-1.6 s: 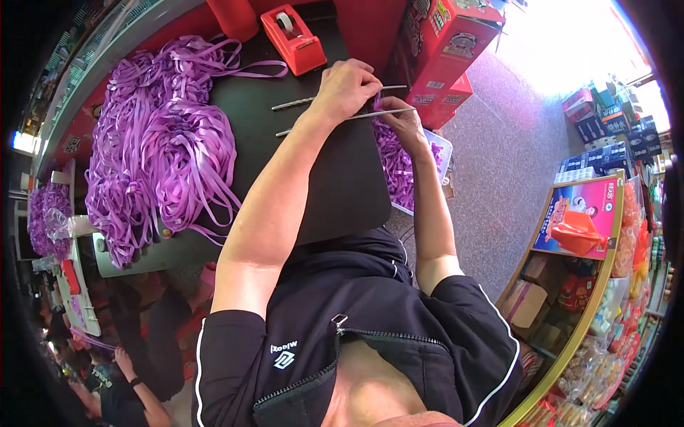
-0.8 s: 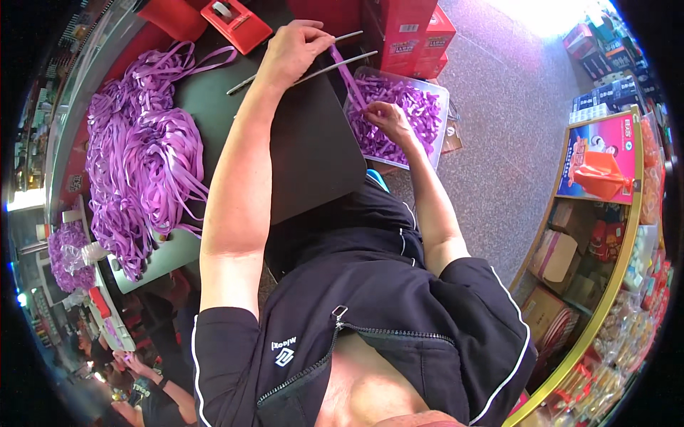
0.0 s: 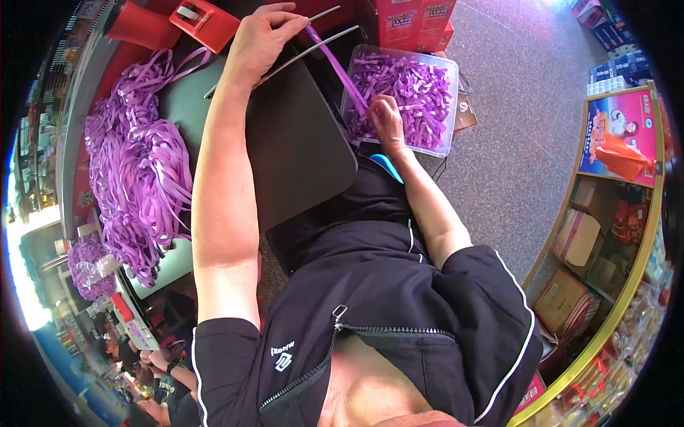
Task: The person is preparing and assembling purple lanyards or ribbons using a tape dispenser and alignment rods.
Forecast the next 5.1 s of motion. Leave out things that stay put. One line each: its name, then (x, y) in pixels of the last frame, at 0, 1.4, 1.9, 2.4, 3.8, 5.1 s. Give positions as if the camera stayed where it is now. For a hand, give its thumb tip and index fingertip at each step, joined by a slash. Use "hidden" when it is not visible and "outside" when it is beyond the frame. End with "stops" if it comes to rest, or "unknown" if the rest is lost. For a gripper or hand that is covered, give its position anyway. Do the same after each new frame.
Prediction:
purple ribbon: (338, 69) (370, 105) (385, 114) (410, 50) (391, 109) (312, 10)
left hand: (301, 21)/(300, 17) (315, 16)/(313, 18) (313, 15)/(312, 19) (319, 16)/(319, 17) (315, 16)/(315, 17) (312, 34)/(316, 25)
right hand: (370, 110)/(373, 107) (421, 202)/(418, 191) (451, 243)/(451, 234) (576, 117)/(544, 71) (452, 235)/(467, 218) outside

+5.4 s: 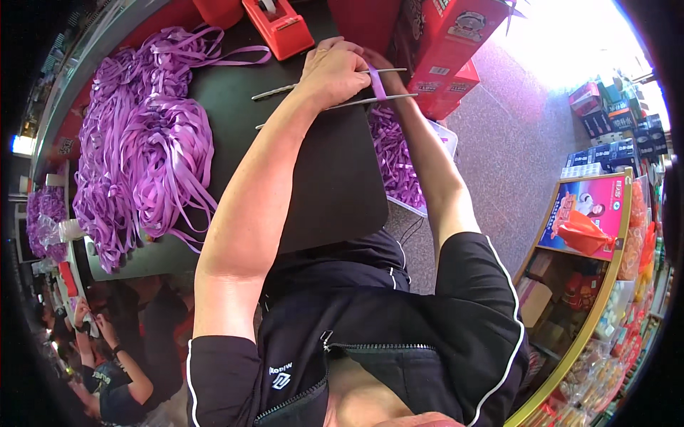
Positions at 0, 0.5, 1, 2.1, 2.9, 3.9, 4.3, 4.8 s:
purple ribbon: (377, 84) (378, 51) (420, 161) (416, 176) (380, 44) (369, 87) (381, 123) (387, 125)
left hand: (360, 78)/(359, 73) (360, 72)/(365, 71) (366, 65)/(365, 62) (372, 68)/(366, 65) (364, 71)/(367, 66) stops
right hand: (361, 56)/(351, 48) outside (517, 285)/(483, 216) (477, 293)/(460, 279) unknown

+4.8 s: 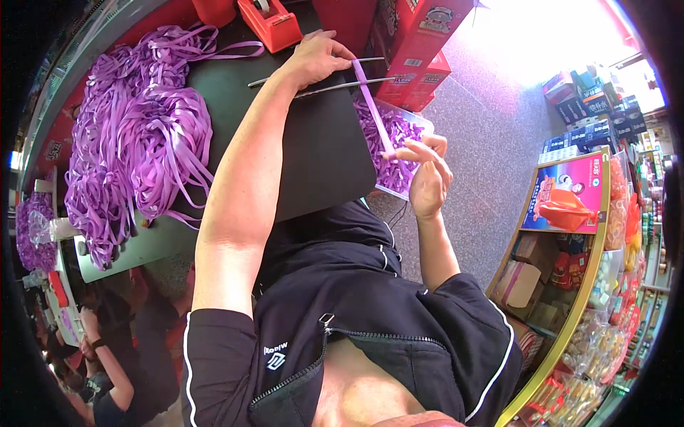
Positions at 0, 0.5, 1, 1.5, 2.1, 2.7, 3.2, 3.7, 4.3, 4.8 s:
purple ribbon: (372, 107) (370, 53) (360, 63) (360, 79) stops
left hand: (347, 63)/(350, 58) (350, 65)/(353, 58) (350, 67)/(351, 58) (350, 64)/(354, 55) (351, 64)/(355, 56) (370, 59)/(372, 74) (328, 43)/(356, 56) (327, 51)/(358, 54) (329, 51)/(363, 58) (323, 52)/(359, 54)
right hand: (428, 161)/(406, 138) (427, 13)/outside (372, 29)/(356, 18) (391, 90)/(375, 79) (400, 90)/(378, 90) (391, 61)/(375, 64) (405, 76)/(392, 73) outside/(306, 7) (289, 2)/(296, 7) (301, 8)/(304, 15)

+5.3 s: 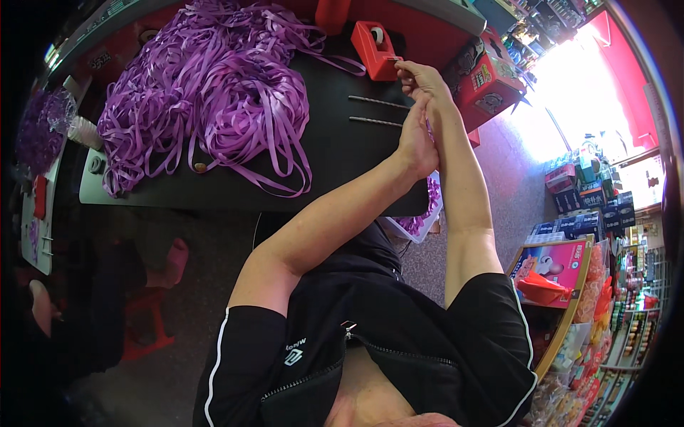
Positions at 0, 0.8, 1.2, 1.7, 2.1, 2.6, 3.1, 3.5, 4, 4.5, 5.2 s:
piece of clear tape: (392, 60) (394, 57) (393, 57) (402, 77) (413, 85) (426, 96) (439, 107) (422, 118) (421, 120) (419, 124) hidden
left hand: (422, 95)/(445, 98) (415, 92)/(445, 98) (413, 89)/(444, 98) (417, 97)/(436, 106) (429, 103)/(430, 105) (430, 111)/(427, 110) (424, 106)/(425, 106) stops
right hand: (398, 61)/(397, 66) (397, 60)/(399, 66) (398, 59)/(399, 65) (408, 72)/(404, 79) (446, 99)/(437, 112) (449, 104)/(434, 113) (449, 110)/(442, 111) (428, 116)/(428, 125) (428, 120)/(434, 123) (448, 123)/(431, 117) (422, 127)/(409, 122)

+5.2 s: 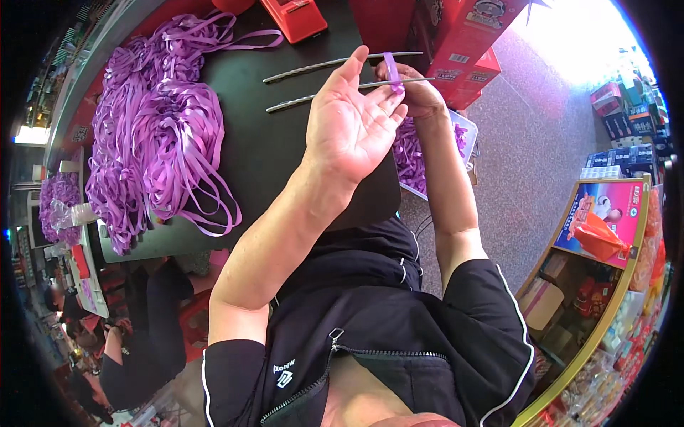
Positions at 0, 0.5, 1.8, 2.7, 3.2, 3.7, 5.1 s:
left hand: (354, 60)/(372, 49) (356, 60)/(376, 48) (351, 59)/(378, 51) (348, 55)/(374, 53) (340, 53)/(378, 47) (345, 50)/(376, 54) (348, 49)/(381, 45)
right hand: (395, 73)/(377, 71) (409, 63)/(397, 64) (397, 72)/(384, 76) (433, 60)/(439, 64) (397, 68)/(407, 62) (390, 58)/(408, 55) (403, 62)/(411, 62)

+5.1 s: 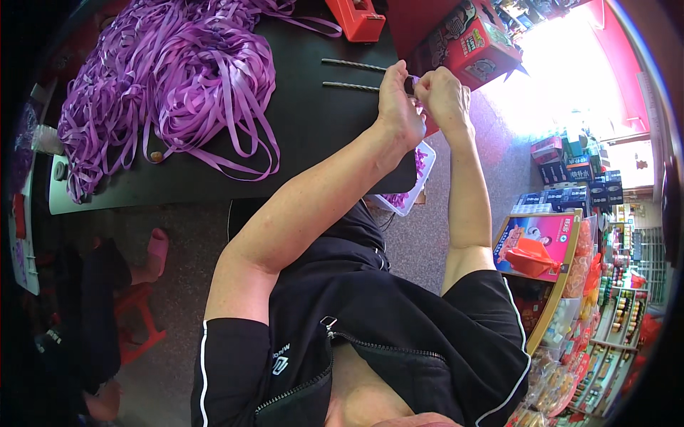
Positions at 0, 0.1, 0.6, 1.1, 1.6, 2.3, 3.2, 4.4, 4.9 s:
purple ribbon: (416, 88) (415, 88) (417, 90) (420, 92) (407, 93) (406, 92) (417, 102) hidden hidden
left hand: (399, 64)/(408, 69) (398, 64)/(407, 70) (397, 62)/(405, 68) (398, 61)/(404, 70) (414, 137)/(429, 124) (259, 227)/(247, 208) (261, 223)/(245, 205) (364, 377)/(428, 354) (195, 242)/(173, 226)
right hand: (420, 86)/(424, 88) (422, 84)/(423, 86) (427, 89)/(429, 91) (415, 81)/(420, 97) (412, 77)/(404, 74) (425, 86)/(413, 92) (414, 86)/(406, 79) (463, 50)/(444, 42) (211, 45)/(214, 38)

